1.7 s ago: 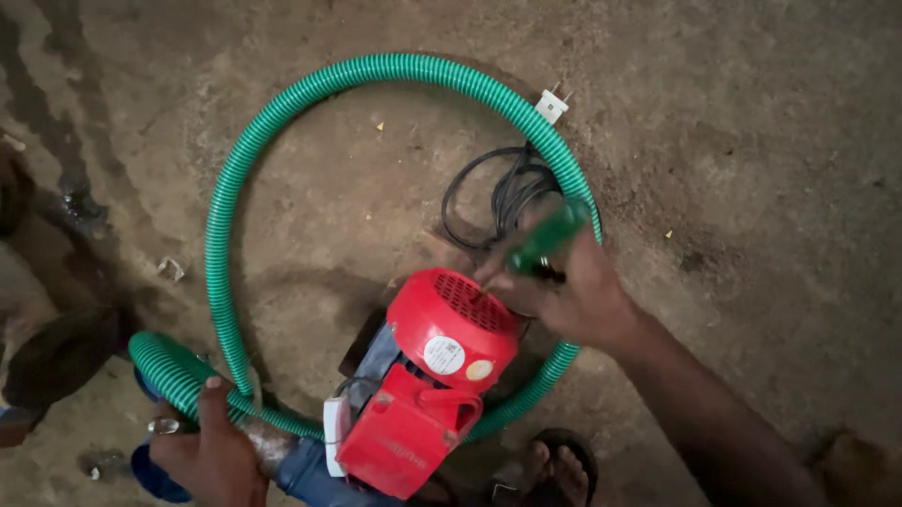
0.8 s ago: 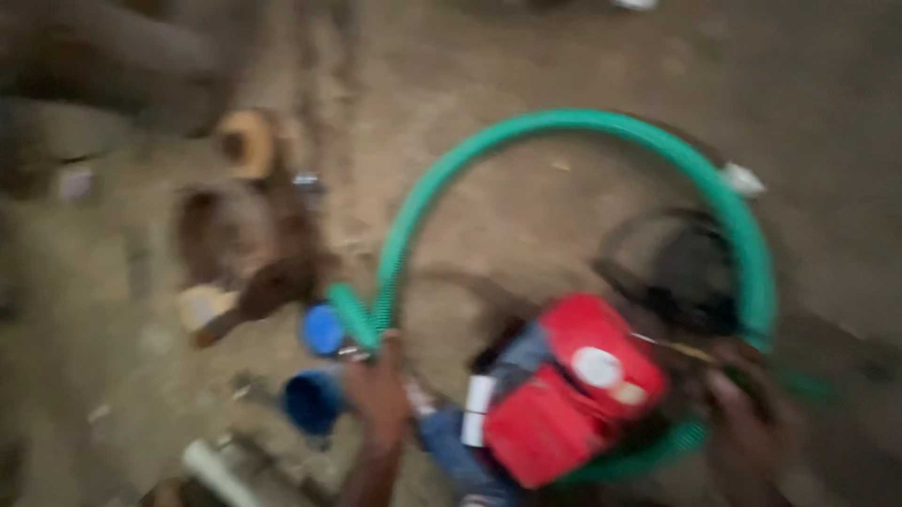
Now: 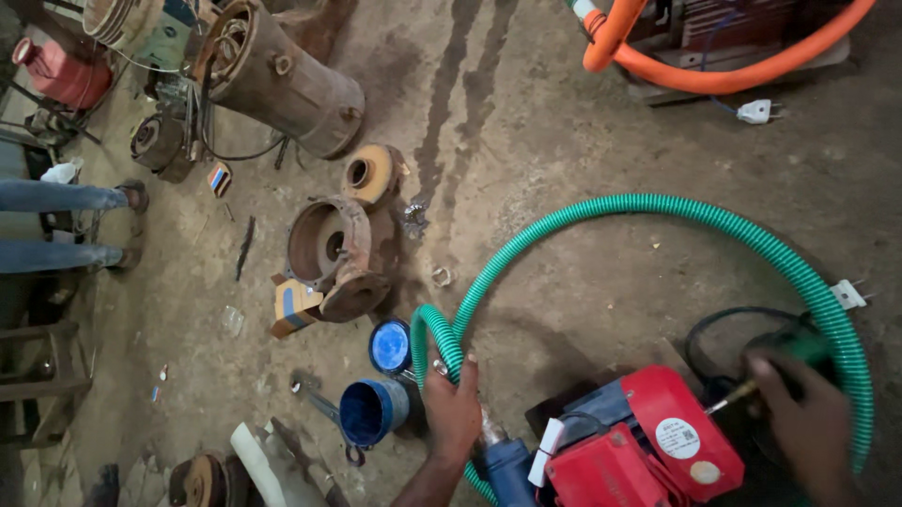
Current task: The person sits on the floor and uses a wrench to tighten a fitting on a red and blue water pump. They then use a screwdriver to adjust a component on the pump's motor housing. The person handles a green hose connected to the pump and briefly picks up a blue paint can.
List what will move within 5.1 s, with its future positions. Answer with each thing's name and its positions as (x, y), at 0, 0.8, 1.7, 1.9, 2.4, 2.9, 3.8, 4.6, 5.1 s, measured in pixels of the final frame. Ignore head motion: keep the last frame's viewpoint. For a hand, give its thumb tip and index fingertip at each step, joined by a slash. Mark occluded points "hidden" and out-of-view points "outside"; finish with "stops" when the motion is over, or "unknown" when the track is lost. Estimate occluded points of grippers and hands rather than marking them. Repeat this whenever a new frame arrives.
green-handled screwdriver: (768, 373) (717, 322) (819, 438) (714, 324) (762, 395) (746, 358) outside outside outside
steel combination wrench: (441, 369) (440, 368) (440, 366) (441, 369) (441, 368) (441, 369) (436, 361) (352, 479) outside
left hand: (471, 357)/(451, 342) (471, 356)/(461, 356) (470, 358)/(455, 351) (470, 357)/(462, 368) (472, 357)/(464, 367) (472, 362)/(460, 362) (471, 354)/(451, 362) (474, 481)/(472, 471) outside
right hand: (755, 369)/(755, 359) (707, 351)/(698, 325) (752, 402)/(752, 391) (695, 363)/(689, 351) (744, 395)/(743, 386) (738, 332)/(728, 329) outside outside outside

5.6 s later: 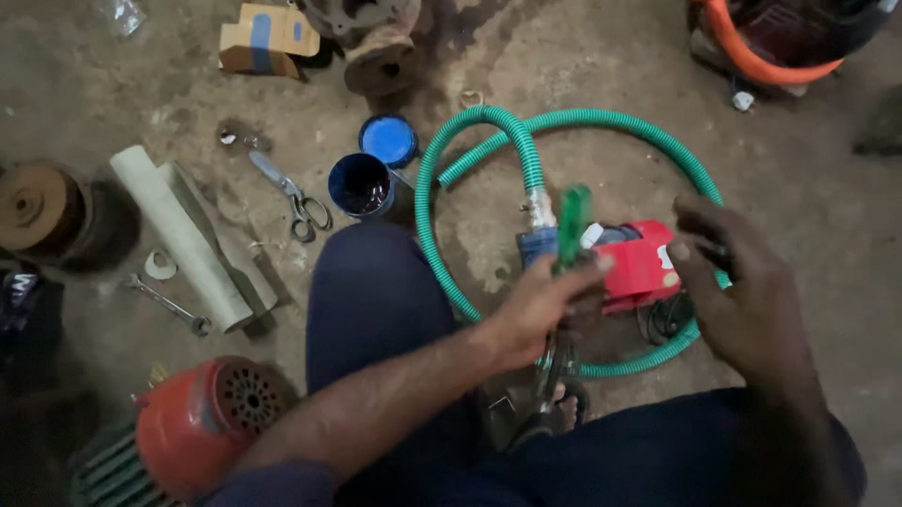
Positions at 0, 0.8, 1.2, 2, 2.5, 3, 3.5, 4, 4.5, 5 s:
green-handled screwdriver: (567, 261) (516, 376) (568, 192) (639, 210) (637, 202) (635, 202) stops
steel combination wrench: (550, 352) hidden hidden (626, 203) (624, 194) stops
blue paint can lid: (388, 141) (388, 141) (388, 141) (388, 141) (377, 128) (331, 124) (354, 181) (343, 171) (355, 178) (354, 178)
left hand: (607, 267)/(592, 283) (546, 439)/(508, 347) (558, 245)/(548, 164) (353, 118)/(346, 114) (354, 110)/(345, 106) (335, 149)/(333, 139) (359, 220)/(363, 205) (352, 205)/(356, 192) (359, 212)/(365, 200) (367, 221)/(363, 181)
right hand: (672, 243)/(684, 193) (518, 415)/(510, 369) (547, 236)/(543, 222) (591, 221)/(574, 237) stops

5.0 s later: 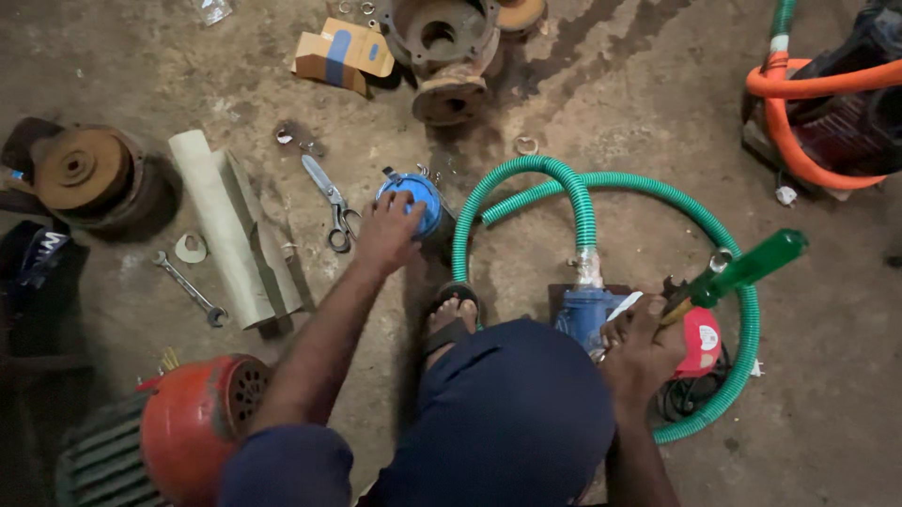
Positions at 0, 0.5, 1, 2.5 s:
left hand: (415, 247)/(420, 208) (414, 245)/(430, 205) (415, 249)/(433, 204) (418, 209)/(434, 184)

